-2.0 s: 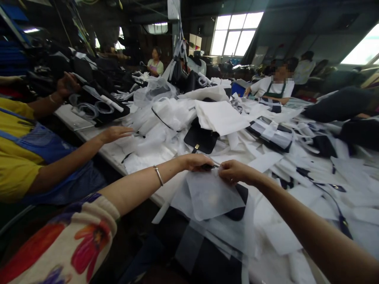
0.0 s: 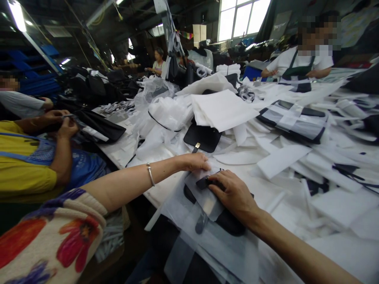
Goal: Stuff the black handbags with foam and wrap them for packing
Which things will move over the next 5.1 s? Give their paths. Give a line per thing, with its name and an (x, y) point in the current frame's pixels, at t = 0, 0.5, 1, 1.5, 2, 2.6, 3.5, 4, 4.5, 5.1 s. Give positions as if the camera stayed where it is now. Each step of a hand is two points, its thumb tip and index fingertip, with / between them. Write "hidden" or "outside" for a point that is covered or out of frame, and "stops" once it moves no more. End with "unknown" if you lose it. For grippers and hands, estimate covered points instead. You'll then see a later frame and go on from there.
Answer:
translucent white wrapping sheet: (207, 193) (207, 190) (210, 187) (213, 190) (213, 187) (204, 178) (205, 166) (198, 171) (214, 164) (209, 166)
left hand: (210, 170)/(208, 169) (207, 179)/(200, 174) (204, 183)/(198, 180) (207, 193)/(204, 194) (212, 185)/(207, 181) (209, 176)/(206, 175) (206, 172)/(202, 174) (204, 170)/(200, 174) (210, 172)/(215, 162) (212, 167)/(206, 167)
right hand: (211, 185)/(208, 182) (212, 186)/(208, 189) (213, 176)/(198, 158) (218, 180)/(219, 186) (223, 202)/(213, 187) (217, 179)/(211, 177) (219, 160)/(220, 161) (209, 175)/(201, 170) (210, 170)/(212, 174) (213, 182)/(210, 155)

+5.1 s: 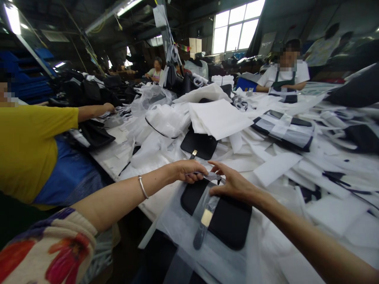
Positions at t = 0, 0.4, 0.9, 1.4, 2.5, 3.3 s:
left hand: (211, 176)/(205, 176) (210, 173)/(208, 178) (206, 184)/(208, 185) (212, 177)/(208, 181) (217, 172)/(207, 179) (214, 174)/(206, 179)
right hand: (212, 191)/(208, 163) (212, 176)/(208, 166) (212, 180)/(210, 180) (218, 176)/(216, 171) (213, 179)/(213, 175) (210, 179)/(208, 180)

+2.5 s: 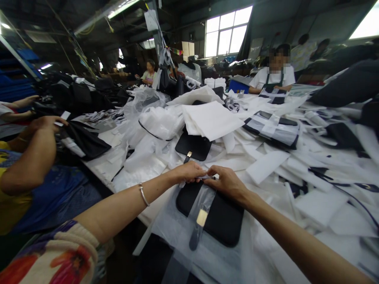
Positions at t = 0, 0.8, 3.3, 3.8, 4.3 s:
left hand: (212, 173)/(202, 180) (209, 174)/(201, 180) (208, 180)/(206, 181) stops

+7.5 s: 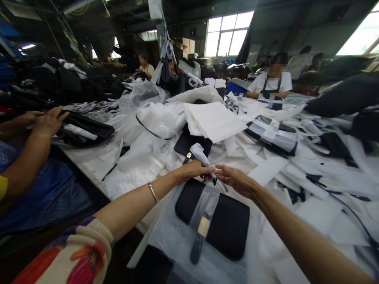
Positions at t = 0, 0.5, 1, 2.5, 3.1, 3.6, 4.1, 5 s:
black handbag with gold clasp: (198, 245) (199, 245) (200, 245) (201, 243) (198, 252) (198, 264) (187, 276) (188, 272)
translucent white wrapping sheet: (201, 156) (200, 155) (201, 156) (203, 157) (192, 191) (198, 210) (183, 205) (187, 196)
left hand: (219, 169)/(214, 177) (216, 171)/(212, 175) (210, 173)/(208, 176) (211, 172)/(211, 164) (202, 188)/(207, 179) (201, 223)/(198, 217) (113, 272)/(109, 283) (154, 279)/(157, 268)
right hand: (221, 166)/(213, 167) (212, 176)/(214, 177) (211, 173)/(213, 176) (207, 172)/(206, 174) (205, 179)/(205, 182) (202, 209)/(203, 187) (192, 257)/(191, 216) outside

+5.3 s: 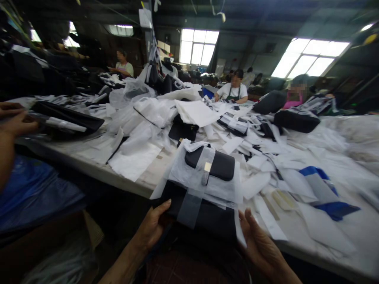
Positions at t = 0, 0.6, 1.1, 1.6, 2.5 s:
black handbag with gold clasp: (201, 188) (315, 122) (303, 139) (294, 144) (294, 142)
translucent white wrapping sheet: (193, 146) (297, 90) hidden hidden hidden
left hand: (173, 201)/(172, 199) (276, 129)/(276, 129) (284, 143)/(283, 141) (284, 149)/(278, 155) (295, 155)/(292, 151)
right hand: (244, 206)/(226, 205) (355, 184)/(333, 181) (351, 166)/(355, 162) (321, 161)/(316, 158) (317, 154)/(312, 153)

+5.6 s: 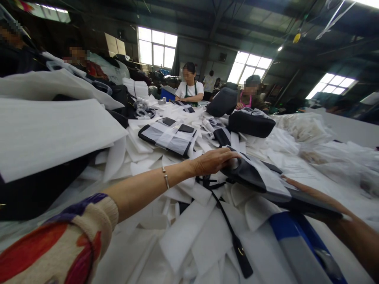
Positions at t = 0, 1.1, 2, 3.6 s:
black handbag with gold clasp: (272, 183) (245, 177) (244, 171) (250, 164)
left hand: (228, 162)/(238, 158) (236, 197)/(257, 190) (234, 185)/(244, 185) (219, 163)/(218, 164)
right hand: (281, 178)/(282, 181) (299, 183)/(300, 196) (288, 181)/(285, 181) (259, 145)/(267, 137)

